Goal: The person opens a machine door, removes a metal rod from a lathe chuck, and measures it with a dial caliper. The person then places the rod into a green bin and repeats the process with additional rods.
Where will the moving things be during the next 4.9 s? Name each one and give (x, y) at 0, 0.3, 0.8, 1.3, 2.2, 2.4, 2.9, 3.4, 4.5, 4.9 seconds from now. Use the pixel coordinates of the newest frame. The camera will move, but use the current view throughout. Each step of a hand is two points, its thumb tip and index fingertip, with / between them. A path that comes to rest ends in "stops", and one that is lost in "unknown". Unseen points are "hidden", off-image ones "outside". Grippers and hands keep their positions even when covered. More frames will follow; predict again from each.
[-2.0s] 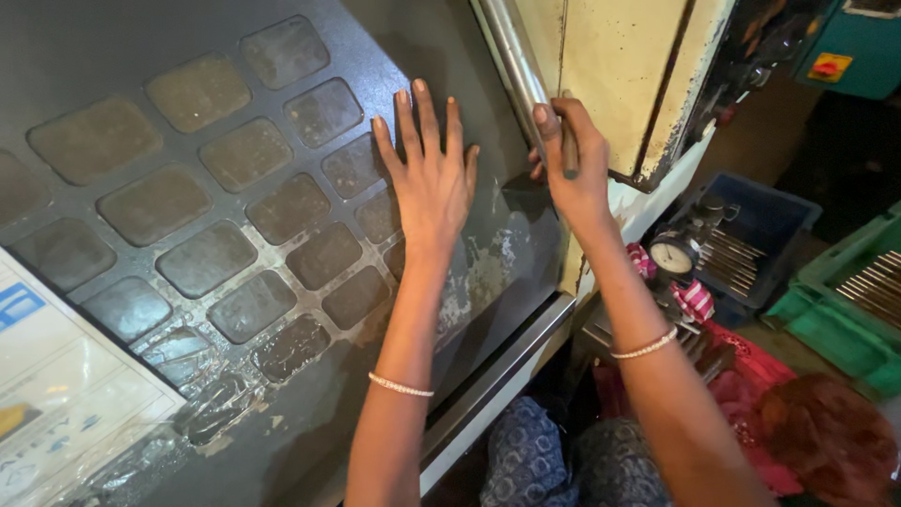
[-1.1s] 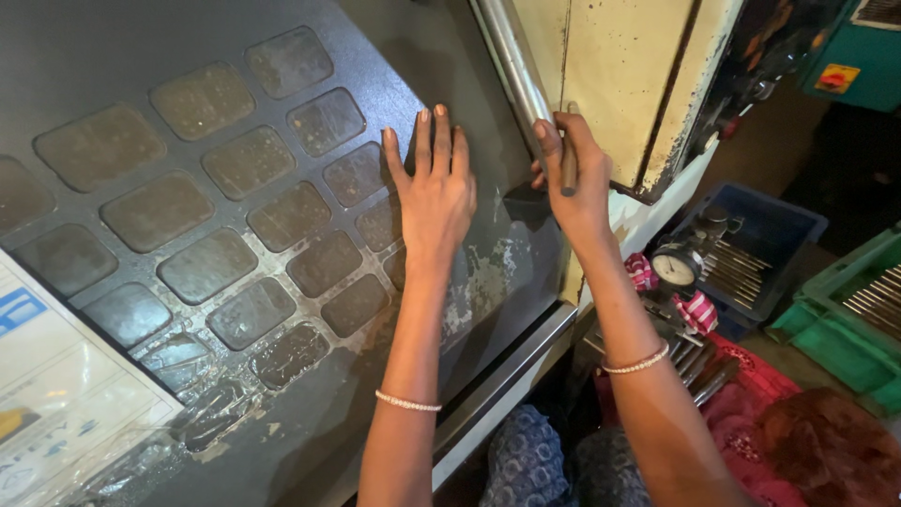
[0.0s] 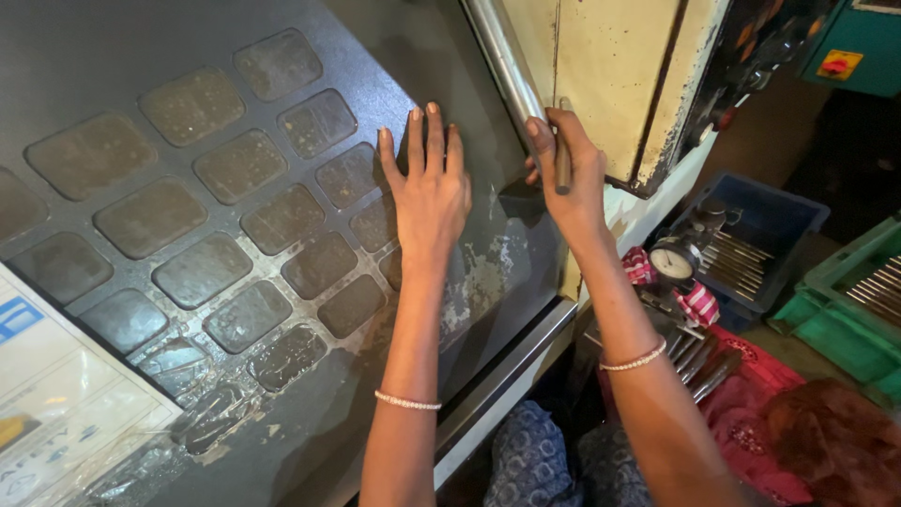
left hand: (456, 168)/(447, 128) (456, 168)/(447, 129) (457, 169)/(446, 129) (456, 170)/(447, 129) (452, 170)/(449, 128) (453, 170)/(449, 123) (467, 157)/(435, 105) (469, 156)/(438, 108) stops

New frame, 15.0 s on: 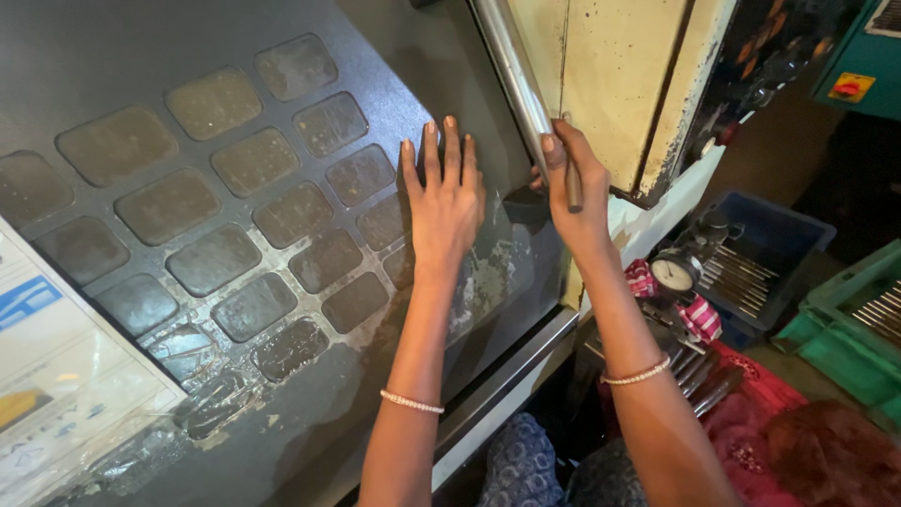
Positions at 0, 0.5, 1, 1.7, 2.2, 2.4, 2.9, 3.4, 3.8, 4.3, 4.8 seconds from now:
gray sliding machine door with handle: (360, 176) (360, 176) (360, 176) (360, 176) (360, 176) (360, 176) (281, 227) (36, 334) outside outside outside
dull unmachined metal rod: (572, 170) (575, 170) (576, 169) (574, 171) (577, 170) (583, 176) (526, 242) (481, 310) (395, 334) (291, 315) (317, 273)
shiny machined metal rod: hidden hidden hidden hidden hidden hidden hidden hidden (240, 253) (251, 258) (290, 228)
left hand: (477, 179)/(463, 136) (475, 178)/(463, 136) (475, 178)/(462, 137) (476, 178)/(464, 137) (486, 174)/(473, 135) (494, 153)/(480, 119) (485, 127)/(472, 131) (277, 237)/(258, 240) (61, 342)/(43, 350) (41, 391)/(13, 388) (76, 396)/(47, 388)
right hand: (548, 139)/(547, 122) (554, 138)/(547, 120) (553, 138)/(547, 118) (550, 141)/(547, 123) (558, 138)/(556, 124) (573, 142)/(568, 129) (516, 221)/(549, 194) (449, 283)/(433, 291) (381, 282)/(373, 296) (265, 262)/(269, 280) (316, 209)/(302, 232)

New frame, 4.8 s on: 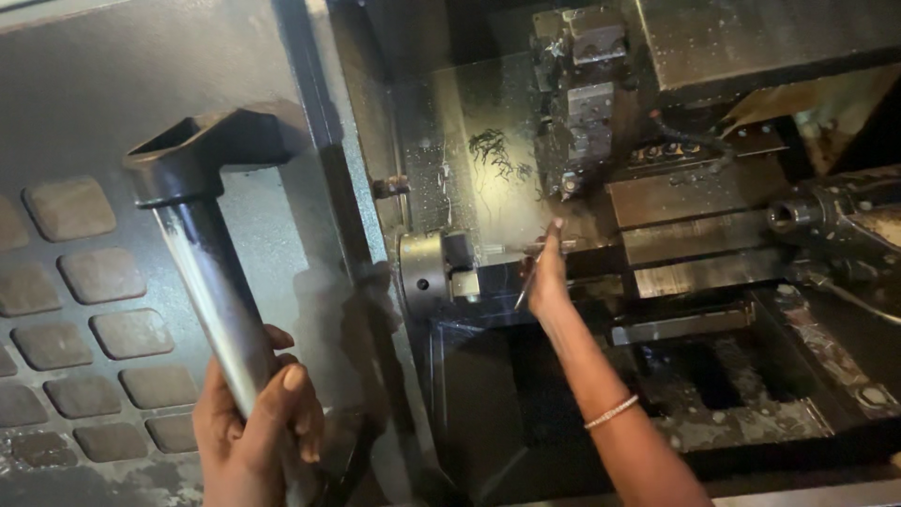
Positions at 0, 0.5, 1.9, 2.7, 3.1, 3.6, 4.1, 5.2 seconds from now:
gray sliding machine door with handle: (131, 334) (129, 334) (133, 356) (127, 347) (186, 325) (278, 274) (351, 291) (538, 272)
dull unmachined metal rod: (527, 286) (499, 298) (488, 282) (484, 284) (494, 280) hidden hidden hidden
shiny machined metal rod: (528, 253) (505, 262) (523, 272) (521, 273) (530, 275) (614, 441) hidden hidden
left hand: (293, 369)/(283, 341) (292, 375)/(280, 345) (297, 402)/(277, 363) (282, 399)/(261, 362) (345, 373)/(328, 331) (476, 324)/(456, 292) (631, 339)/(594, 293) outside
right hand: (558, 222)/(532, 239) (518, 248)/(510, 260) (504, 278)/(507, 280) (502, 280)/(508, 281) (510, 280)/(519, 280) (592, 348)/(594, 365) outside outside

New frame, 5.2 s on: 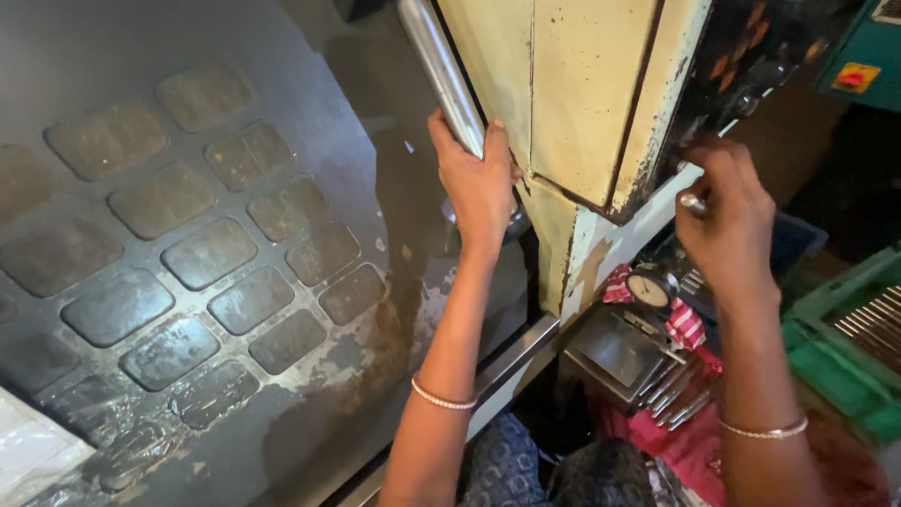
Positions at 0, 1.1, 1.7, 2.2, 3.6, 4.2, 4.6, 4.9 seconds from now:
shiny machined metal rod: (693, 203) (581, 340) (613, 343) (629, 338) (631, 315) stops
left hand: (496, 119)/(462, 101) (499, 132)/(488, 135) stops
right hand: (684, 192)/(690, 161) (570, 339)/(575, 322) (602, 352)/(606, 345) (612, 349)/(619, 342) (616, 321)/(627, 328) stops

